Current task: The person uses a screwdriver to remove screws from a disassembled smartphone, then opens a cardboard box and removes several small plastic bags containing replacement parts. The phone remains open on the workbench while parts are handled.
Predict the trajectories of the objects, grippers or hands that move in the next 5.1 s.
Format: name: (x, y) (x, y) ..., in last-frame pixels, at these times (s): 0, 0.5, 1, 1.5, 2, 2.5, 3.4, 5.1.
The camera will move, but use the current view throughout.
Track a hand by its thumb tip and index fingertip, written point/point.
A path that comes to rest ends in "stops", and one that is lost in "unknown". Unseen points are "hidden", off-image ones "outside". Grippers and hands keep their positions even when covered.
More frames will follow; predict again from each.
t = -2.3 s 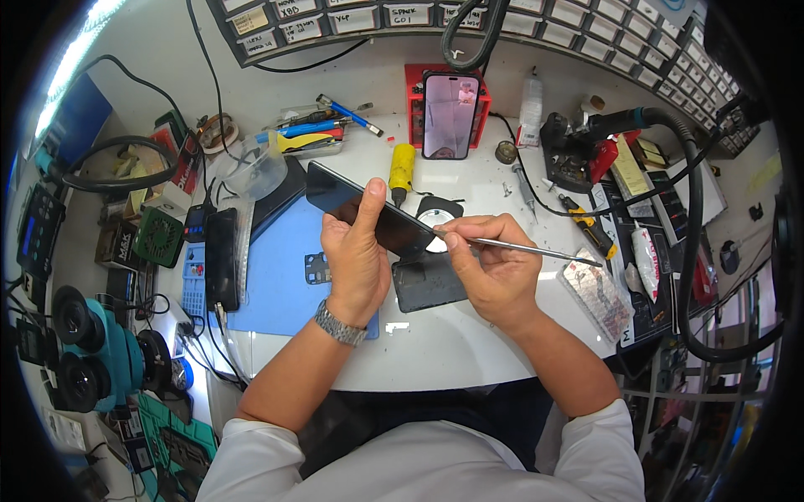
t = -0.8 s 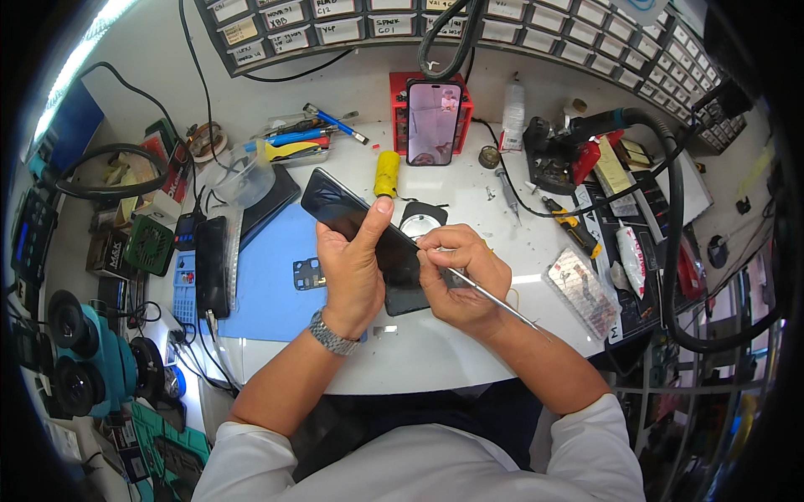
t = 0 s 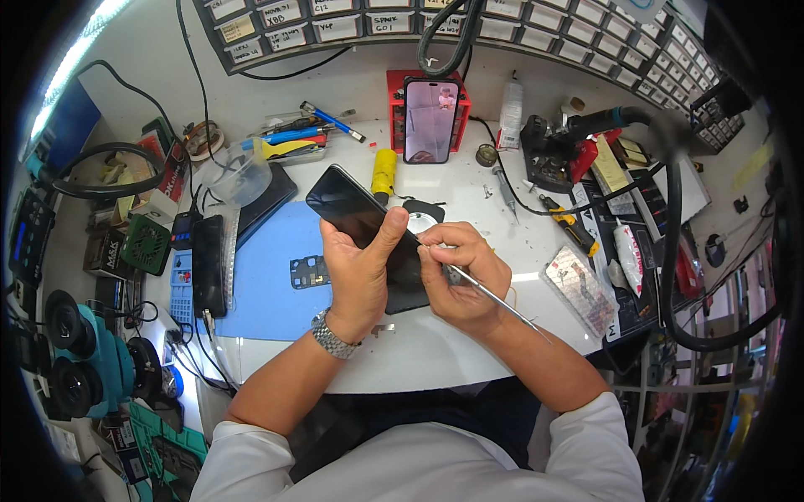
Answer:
black smartphone with exposed battery: (363, 223) (351, 211) (382, 221) (385, 232) (397, 251) (403, 257) (393, 248) (376, 215)
thin metal pry tool: (490, 295) (444, 285) (474, 284) (452, 305) (457, 315) (451, 315) (439, 304) (478, 255)
left hand: (399, 212)/(360, 200) (373, 204)/(371, 213) (387, 212)/(377, 207) (384, 196)/(392, 203) (410, 211)/(411, 225) (414, 217)/(424, 236) (393, 209)/(402, 220) (381, 212)/(360, 170)
right hand: (420, 252)/(435, 253) (407, 256)/(423, 254) (422, 237)/(437, 234) (415, 284)/(434, 259) (405, 311)/(433, 289) (420, 296)/(434, 290) (431, 278)/(425, 276) (416, 251)/(446, 215)

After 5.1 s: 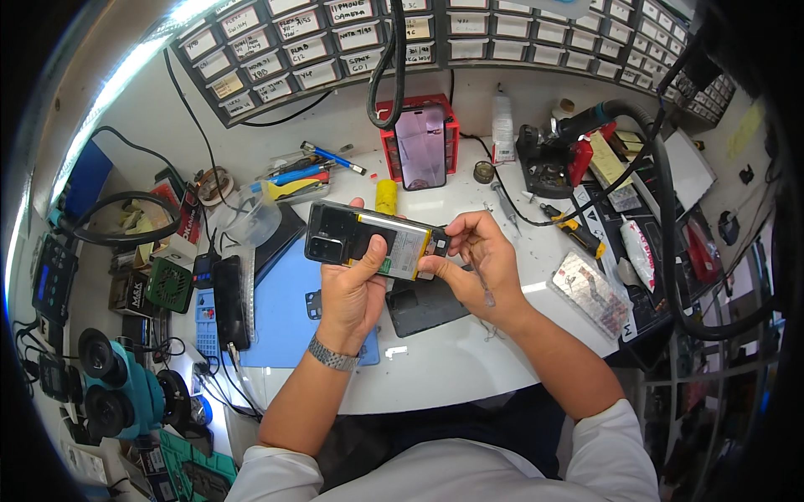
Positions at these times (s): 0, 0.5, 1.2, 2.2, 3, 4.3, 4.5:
black smartphone with exposed battery: (377, 241) (381, 258) (381, 265) (390, 256) (394, 253) (404, 232) (398, 236)
thin metal pry tool: (477, 269) (488, 284) (462, 290) (470, 278) (434, 302) (476, 228) (474, 227)
left hand: (379, 238)/(358, 200) (386, 277)/(369, 244) (410, 277)/(402, 248) (425, 269)/(416, 251) (395, 240)/(394, 226) (435, 284)/(405, 227) (424, 278)/(383, 225)
right hand: (417, 271)/(444, 233) (432, 260)/(460, 244) (437, 273)/(453, 257) (428, 273)/(444, 266) (414, 313)/(423, 262) (432, 260)/(427, 256) (428, 264)/(426, 258)

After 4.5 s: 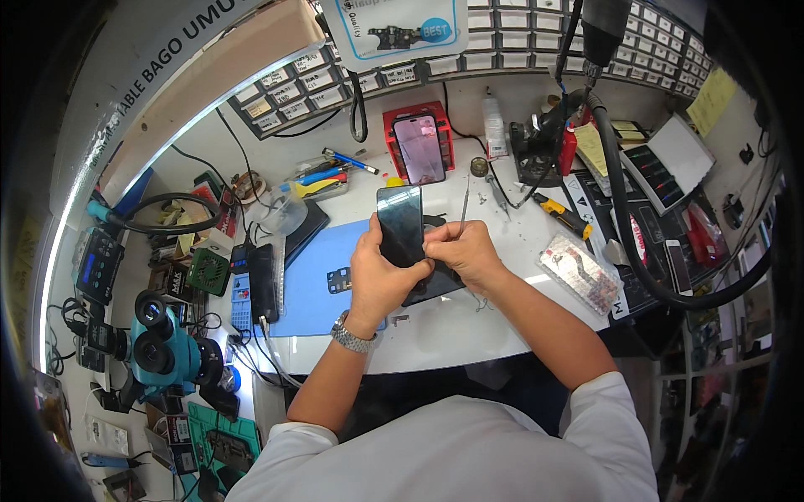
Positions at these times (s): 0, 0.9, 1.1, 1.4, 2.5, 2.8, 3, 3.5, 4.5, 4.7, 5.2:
black smartphone with exposed battery: (401, 226) (390, 233) (391, 236) (394, 239) (407, 265) (409, 266) (406, 264) (405, 264) (408, 269) (409, 272) (406, 277)
thin metal pry tool: (464, 217) (455, 226) (454, 225) (451, 224) (452, 222) (453, 221) (450, 221) (451, 223) (450, 228) (449, 227) (451, 221)
left hand: (423, 261)/(389, 218) (427, 267)/(378, 225) (428, 270)/(380, 229) (431, 273)/(391, 234) (425, 299)/(396, 247) (431, 299)/(400, 251) (425, 295)/(400, 248) (427, 296)/(386, 249) (430, 302)/(389, 253) (429, 305)/(389, 255) (425, 311)/(396, 256)
right hand: (425, 248)/(425, 244) (415, 254)/(421, 236) (416, 256)/(425, 234) (417, 258)/(427, 236) (423, 246)/(423, 222) (425, 244)/(425, 225) (423, 243)/(419, 222) (426, 246)/(420, 223) (423, 245)/(422, 227) (426, 241)/(424, 235) (428, 238)/(432, 241)

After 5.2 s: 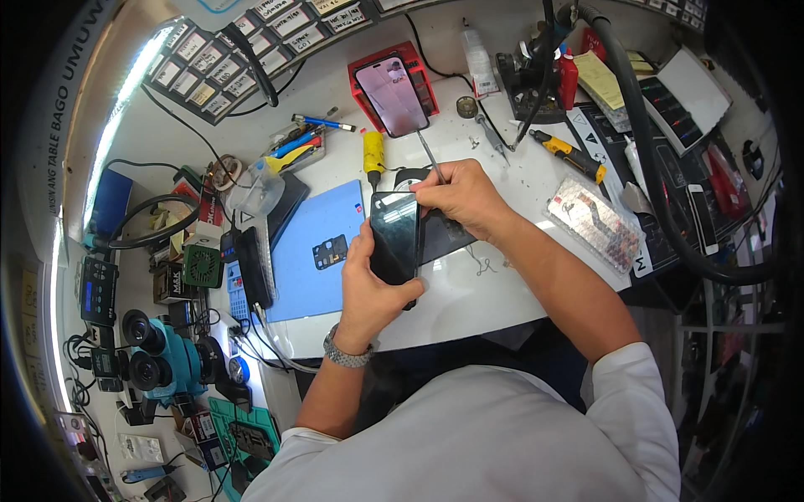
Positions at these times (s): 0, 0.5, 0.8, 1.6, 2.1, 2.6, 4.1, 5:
black smartphone with exposed battery: (394, 242) (393, 244) (387, 246) (387, 242) (392, 233) (376, 220) (365, 215) (372, 221)
thin metal pry tool: (438, 173) (444, 169) (446, 169) (431, 171) (432, 158) (434, 173) (415, 203) (415, 211)
black plastic phone midframe: hidden hidden (411, 245) (392, 237) (397, 217) (377, 207) (363, 205) (371, 212)
left hand: (420, 279)/(382, 219) (409, 286)/(383, 219) (392, 282)/(383, 222) (363, 250)/(405, 223) (391, 232)/(415, 210) (374, 211)/(387, 211) (376, 210)/(361, 193) (384, 216)/(370, 197)
right hand: (414, 196)/(419, 199) (420, 195)/(430, 195) (423, 193)/(432, 192) (401, 189)/(402, 182) (408, 184)/(415, 179) (410, 175)/(408, 182) (386, 227)/(392, 233) (386, 232)/(403, 242)

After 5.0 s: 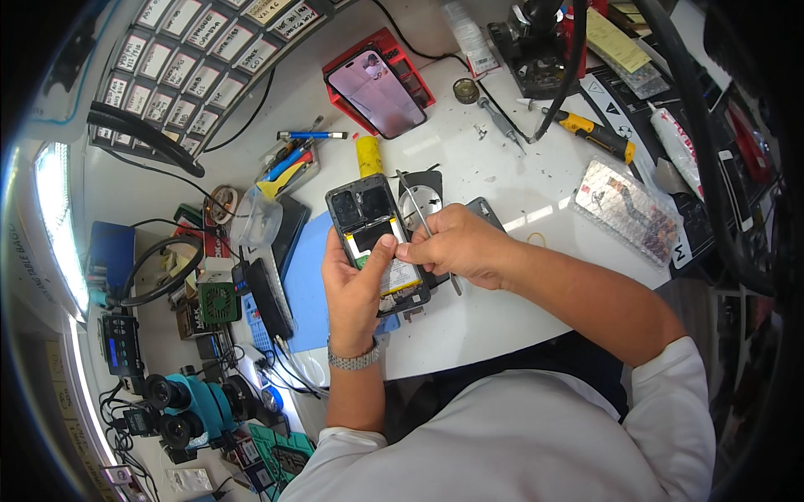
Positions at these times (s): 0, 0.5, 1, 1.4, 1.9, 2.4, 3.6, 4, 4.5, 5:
black smartphone with exposed battery: (377, 243) (377, 245) (378, 244) (380, 246) (378, 250) (378, 251) (350, 260) (381, 263) (392, 263) (393, 262)
thin metal pry tool: (425, 223) (424, 226) (430, 221) (433, 222) (433, 218) (439, 214) (439, 195) (418, 207) (428, 206) (429, 202)
black plastic phone midframe: (374, 233) (374, 237) (377, 235) (383, 240) (386, 241) (391, 239) (431, 244) stops
left hand: (389, 237)/(371, 216) (388, 234)/(369, 215) (385, 234)/(370, 213) (358, 228)/(367, 211) (312, 229)/(366, 206) (313, 226)/(364, 205) (333, 256)/(341, 232) (368, 257)/(379, 229) (393, 260)/(393, 229) (395, 259)/(394, 228)
right hand: (395, 252)/(416, 261) (397, 257)/(413, 261) (401, 255)/(418, 254) (407, 258)/(423, 253) (408, 253)/(426, 253) (412, 246)/(428, 247) (460, 235)/(469, 234) (407, 243)/(409, 240) stops

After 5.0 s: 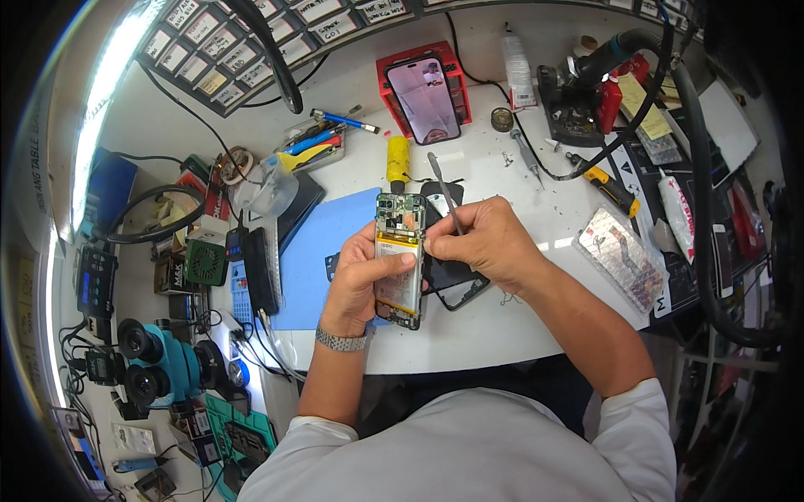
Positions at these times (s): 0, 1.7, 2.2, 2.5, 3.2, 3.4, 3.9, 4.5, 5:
black smartphone with exposed battery: (400, 260) (354, 284) (366, 271) (359, 285) stops
thin metal pry tool: (452, 211) (497, 172) (513, 169) (501, 161) (494, 157) (497, 157) (497, 158) (503, 158) (506, 161)
left hand: (410, 256)/(412, 227) (361, 282)/(342, 265) (368, 276)/(340, 259) (212, 411)/(195, 409) (188, 420)/(186, 442) (186, 422)/(185, 446) (184, 408)/(182, 408) (192, 401)/(189, 402) (192, 397)/(184, 394)
right hand: (428, 245)/(428, 242) (509, 193)/(506, 180) (532, 175)/(532, 170) (521, 161)/(520, 149) (509, 153)/(508, 145) (510, 153)/(510, 144) (512, 152)/(513, 145) stops

